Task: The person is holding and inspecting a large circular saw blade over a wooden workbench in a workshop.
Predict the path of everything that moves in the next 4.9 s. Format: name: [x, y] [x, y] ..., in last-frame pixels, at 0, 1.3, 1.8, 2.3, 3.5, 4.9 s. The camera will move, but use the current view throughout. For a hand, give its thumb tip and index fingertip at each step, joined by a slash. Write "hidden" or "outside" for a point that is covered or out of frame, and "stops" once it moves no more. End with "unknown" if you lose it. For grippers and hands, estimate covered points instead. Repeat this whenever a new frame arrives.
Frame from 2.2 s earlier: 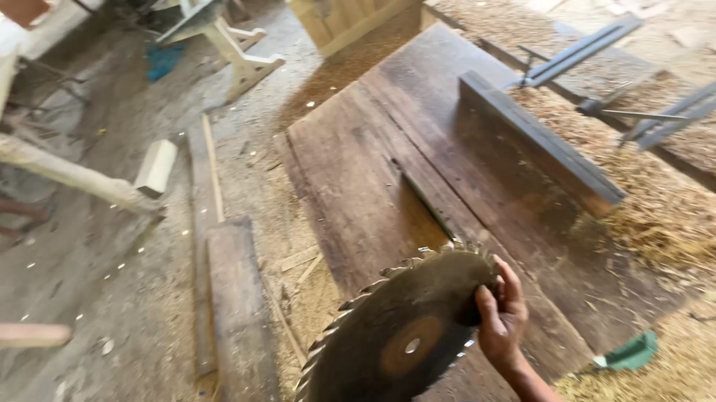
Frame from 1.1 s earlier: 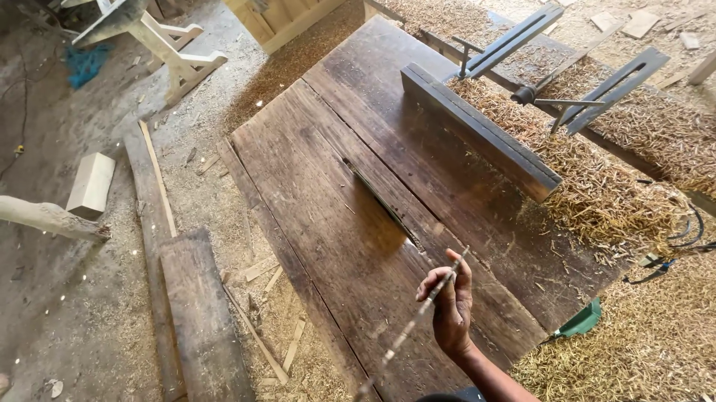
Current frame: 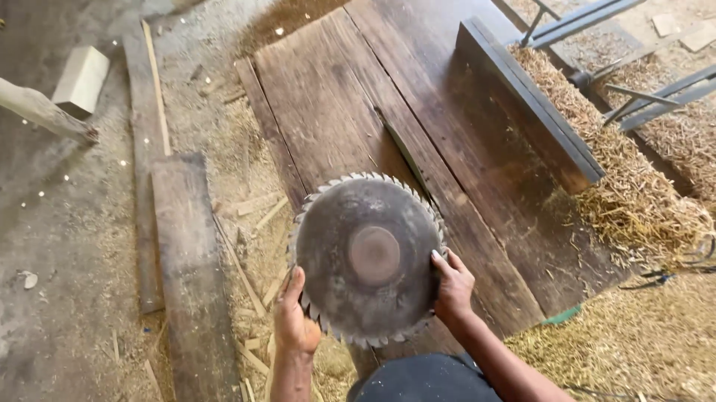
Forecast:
large toothed circular saw blade: [371, 257] [386, 240] [390, 241] [389, 242] [391, 235] [379, 249]
left hand: [300, 273]/[304, 265] [350, 269]/[337, 228] [356, 273]/[340, 230] [357, 277]/[345, 235] [357, 257]/[338, 215] [325, 300]/[315, 264]
right hand: [436, 254]/[438, 244] [437, 259]/[448, 253] [439, 258]/[448, 251] [439, 258]/[448, 251] [441, 256]/[450, 251] [442, 250]/[456, 232]

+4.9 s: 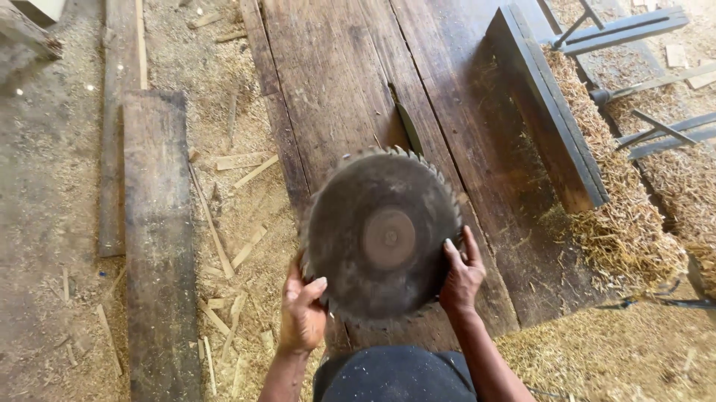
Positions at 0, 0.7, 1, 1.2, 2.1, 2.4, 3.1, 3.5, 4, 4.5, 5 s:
large toothed circular saw blade: [386, 237] [362, 245] [364, 246] [367, 247] [390, 226] [391, 222] [393, 226] [382, 244] [357, 264] [359, 255] [382, 236]
left hand: [328, 287]/[317, 244] [290, 276]/[304, 267] [297, 279]/[299, 264] [313, 278]/[310, 259] [352, 234]/[351, 206] [356, 225]/[348, 194] [358, 242]/[355, 205] [322, 277]/[316, 241] [274, 295]/[289, 274] [288, 285]/[301, 274] [336, 271]/[337, 261]
right hand: [447, 245]/[462, 228] [451, 243]/[474, 219] [434, 241]/[457, 219] [427, 247]/[444, 231] [432, 250]/[445, 244] [434, 249]/[444, 244] [434, 250]/[443, 244] [441, 250]/[457, 234] [451, 240]/[458, 220] [430, 250]/[433, 243] [432, 256]/[434, 253]

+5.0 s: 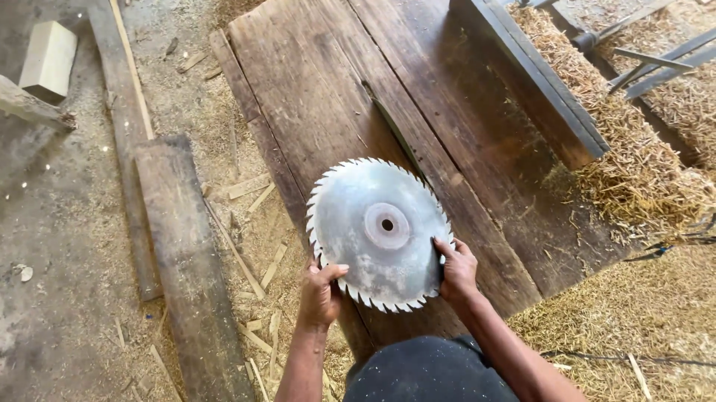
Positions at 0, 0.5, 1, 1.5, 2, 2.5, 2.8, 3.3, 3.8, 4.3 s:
large toothed circular saw blade: [383, 230] [387, 222] [389, 217] [390, 221] [389, 221] [389, 218] [389, 219] [392, 221] [381, 261] [376, 259]
left hand: [343, 272]/[342, 262] [351, 248]/[348, 233] [352, 236]/[354, 216] [360, 258]/[359, 258] [355, 252]/[354, 231] [354, 242]/[353, 244] [354, 242]/[354, 237] [361, 264]/[364, 270] [309, 302]/[309, 290] [302, 299]/[300, 296]
right hand: [437, 240]/[441, 237] [437, 239]/[437, 239] [438, 239]/[432, 242] [438, 238]/[430, 241] [437, 238]/[429, 241] [437, 237]/[428, 240] [437, 237]/[429, 240] [438, 235]/[427, 237] [453, 241]/[456, 243] [458, 242]/[466, 242]

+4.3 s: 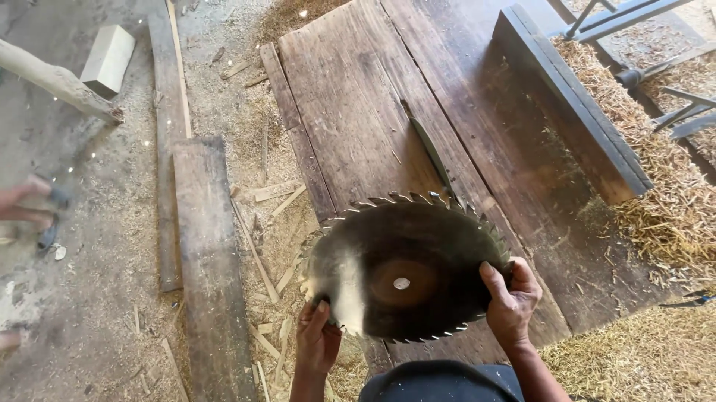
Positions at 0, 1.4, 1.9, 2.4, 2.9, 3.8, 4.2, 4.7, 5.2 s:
large toothed circular saw blade: [402, 274] [408, 250] [411, 243] [412, 246] [412, 244] [412, 237] [415, 236] [415, 243] [398, 274]
left hand: [323, 305]/[322, 303] [363, 255]/[369, 228] [368, 242]/[375, 216] [371, 250]/[374, 223] [371, 245]/[376, 218] [370, 225]/[376, 203] [374, 231]/[380, 208] [373, 248]/[379, 221] [327, 293]/[337, 281]
right hand: [487, 266]/[495, 267] [460, 263]/[470, 253] [460, 259]/[468, 252] [461, 260]/[469, 252] [461, 261]/[469, 253] [461, 257]/[469, 252] [463, 258]/[470, 251] [465, 260]/[471, 250] [485, 250]/[502, 236]

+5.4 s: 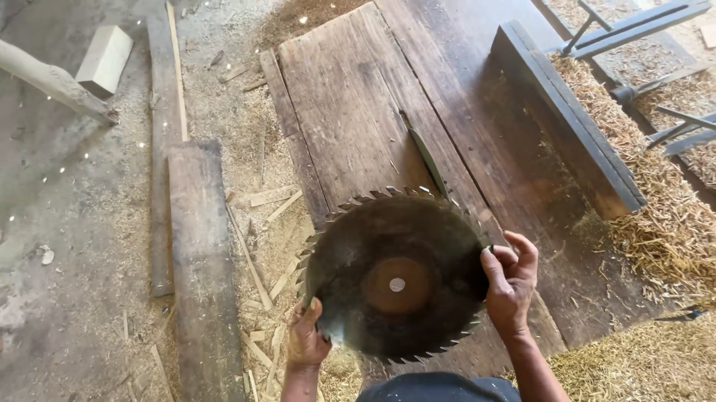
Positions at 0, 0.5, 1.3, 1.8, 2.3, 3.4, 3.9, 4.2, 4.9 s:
large toothed circular saw blade: [396, 279] [396, 279] [408, 252] [410, 247] [411, 251] [410, 244] [413, 244] [413, 245] [387, 286]
left hand: [320, 299]/[328, 278] [335, 285]/[342, 272] [365, 264]/[368, 234] [371, 250]/[375, 222] [369, 265]/[373, 238] [368, 247]/[373, 222] [372, 254]/[376, 223] [374, 258]/[378, 227] [315, 308]/[322, 296]
right hand: [489, 253]/[511, 235] [458, 275]/[461, 267] [456, 278]/[454, 276] [456, 275]/[450, 276] [457, 275]/[452, 275] [457, 272]/[453, 275] [458, 271]/[454, 273] [458, 270]/[455, 270] [463, 275]/[474, 259]

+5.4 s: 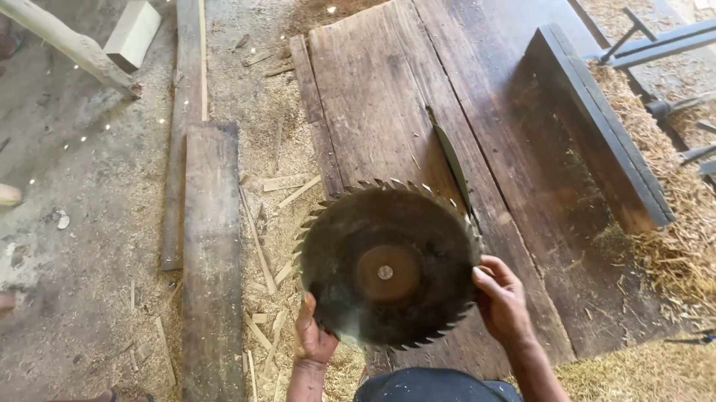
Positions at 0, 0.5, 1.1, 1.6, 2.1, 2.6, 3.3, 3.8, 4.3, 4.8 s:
large toothed circular saw blade: [386, 268] [412, 261] [425, 244] [428, 240] [430, 243] [430, 241] [430, 236] [432, 237] [432, 249] [408, 264]
left hand: [311, 294]/[328, 272] [357, 272]/[359, 256] [384, 252]/[379, 224] [391, 240]/[387, 212] [389, 258]/[390, 236] [392, 251]/[393, 227] [393, 236]/[392, 212] [398, 246]/[395, 212] [383, 269]/[385, 233] [324, 290]/[330, 296]
right hand: [477, 272]/[472, 259] [468, 272]/[466, 274] [471, 271]/[469, 278] [473, 269]/[464, 272] [475, 268]/[465, 269] [475, 267]/[465, 269] [474, 265]/[464, 267] [475, 265]/[464, 266] [486, 269]/[481, 271] [492, 262]/[497, 254]

